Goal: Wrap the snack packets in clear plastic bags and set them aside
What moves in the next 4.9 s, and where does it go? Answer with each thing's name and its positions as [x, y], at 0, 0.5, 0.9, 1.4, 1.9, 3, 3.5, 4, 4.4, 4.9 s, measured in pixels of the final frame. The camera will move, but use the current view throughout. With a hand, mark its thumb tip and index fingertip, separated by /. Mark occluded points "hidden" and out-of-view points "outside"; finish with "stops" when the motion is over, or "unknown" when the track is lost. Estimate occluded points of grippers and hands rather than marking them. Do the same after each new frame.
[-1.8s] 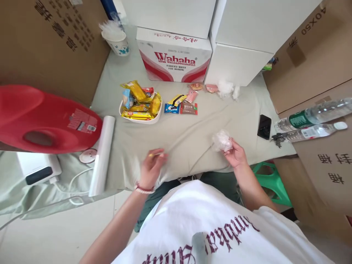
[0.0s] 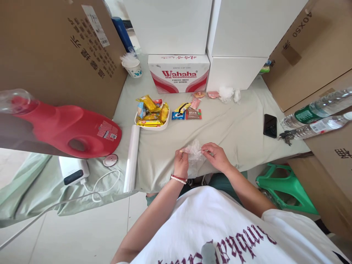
clear plastic bag: [194, 155] [194, 150] [192, 153] [193, 149] [201, 131] [204, 140] [200, 145] stops
pink snack packets: [213, 95] [213, 95] [213, 95] [213, 95] [213, 95] [213, 95] [213, 95] [212, 97] [199, 89] [202, 96]
left hand: [189, 148]/[188, 152] [170, 143]/[174, 149] [175, 141]/[176, 146] [172, 139]/[170, 142] [185, 134]/[187, 130] [192, 145]/[191, 137] [187, 144]/[188, 135] stops
right hand: [201, 151]/[200, 152] [221, 145]/[221, 146] [219, 140]/[218, 139] [207, 139]/[209, 140] [212, 129]/[211, 131] [220, 132]/[218, 132] [211, 102]/[209, 100] [210, 96]/[215, 95] [201, 92]/[204, 88] [203, 102]/[206, 98]

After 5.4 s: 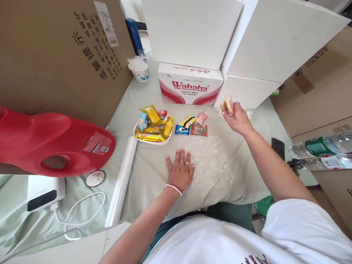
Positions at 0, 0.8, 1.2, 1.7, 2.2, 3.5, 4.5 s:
clear plastic bag: [210, 163] [210, 163] [210, 163] [210, 163] [210, 163] [210, 163] [204, 167]
pink snack packets: [227, 106] [202, 166] [203, 165] [199, 165] [200, 167] stops
left hand: [192, 166]/[190, 154] [185, 172]/[183, 158] [185, 172]/[184, 159] [185, 172]/[183, 159] [169, 186]/[175, 170] [181, 191]/[180, 171] [183, 181]/[187, 177]
right hand: [222, 113]/[225, 108] [204, 175]/[201, 159] [207, 171]/[205, 163] [203, 170]/[199, 162] [209, 182]/[205, 167] [202, 174]/[196, 162] [223, 176]/[217, 174]

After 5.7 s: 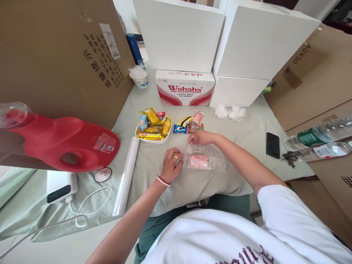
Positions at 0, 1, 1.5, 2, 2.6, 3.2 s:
clear plastic bag: [203, 157] [198, 156] [190, 160] [195, 164] [208, 162] [195, 159]
pink snack packets: [200, 161] [200, 161] [196, 159] [198, 160] [200, 157] [194, 154]
left hand: [182, 158]/[184, 157] [184, 153]/[176, 139] [179, 155]/[179, 155] [184, 163]/[180, 158] [199, 172]/[203, 160] [198, 169]/[203, 160]
right hand: [191, 143]/[190, 145] [192, 140]/[192, 140] [203, 164]/[194, 162] [204, 169]/[195, 166] [216, 159]/[216, 154] [200, 156]/[198, 158]

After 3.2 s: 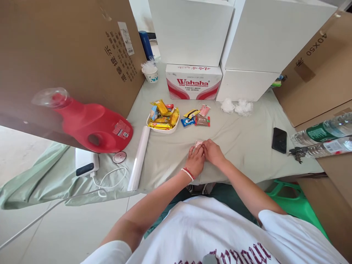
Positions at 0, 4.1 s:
clear plastic bag: [199, 146] [248, 169]
pink snack packets: [199, 145] [249, 170]
white plastic bowl: [163, 122] [204, 141]
left hand: [202, 159]/[207, 151] [191, 145]/[193, 147]
right hand: [205, 146]/[202, 148] [255, 167]/[251, 164]

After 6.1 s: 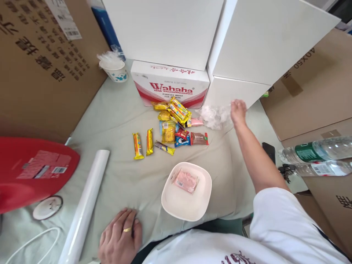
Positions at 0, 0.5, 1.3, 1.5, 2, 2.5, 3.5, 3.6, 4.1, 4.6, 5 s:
clear plastic bag: [185, 180] [187, 178] [250, 116] stops
pink snack packets: [186, 180] [187, 178] [250, 116] stops
white plastic bowl: [186, 191] [188, 187] [250, 116] stops
clear plastic bag: hidden hidden hidden hidden [237, 147] [201, 179] [187, 177] [190, 180] [187, 183] [182, 184] [184, 181]
left hand: [135, 217]/[137, 209] [132, 218]/[134, 212] [127, 211]/[126, 200] [126, 211]/[126, 200] [127, 219]/[122, 212] [211, 207]/[199, 178] [172, 173]/[169, 177] [174, 174]/[172, 179] [185, 195]/[179, 187] [160, 179]/[173, 182] [165, 180]/[163, 184]
right hand: [232, 102]/[232, 101] [202, 213]/[197, 207] [250, 126]/[250, 122] [242, 118]/[242, 116] [233, 151]/[240, 155] [201, 200]/[201, 193] [204, 202]/[203, 199] [206, 194]/[206, 189] [192, 175]/[192, 180] [173, 207]/[177, 192] [196, 189]/[199, 183]

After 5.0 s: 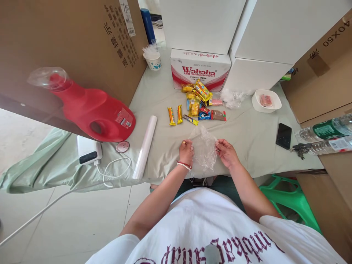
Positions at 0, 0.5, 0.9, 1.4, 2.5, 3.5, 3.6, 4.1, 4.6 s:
clear plastic bag: [203, 148] [211, 151] [211, 146] [209, 154] stops
bunch of yellow snack bars: [202, 91] [202, 91] [202, 91] [202, 91] [202, 92] [205, 145] [203, 144] [202, 147] [206, 148]
left hand: [191, 140]/[190, 143] [195, 147]/[199, 144] [192, 145]/[194, 134] [193, 147]/[191, 134] [193, 146]/[191, 134] [194, 150]/[191, 137] [194, 150]/[191, 137] [194, 149]/[189, 136] [187, 147]/[187, 136]
right hand: [216, 144]/[218, 144] [209, 139]/[210, 128] [227, 125]/[226, 126] [226, 131]/[224, 128] [205, 103]/[209, 96] [215, 149]/[208, 140] [211, 149]/[206, 138] [203, 153]/[203, 139] [207, 153]/[207, 139]

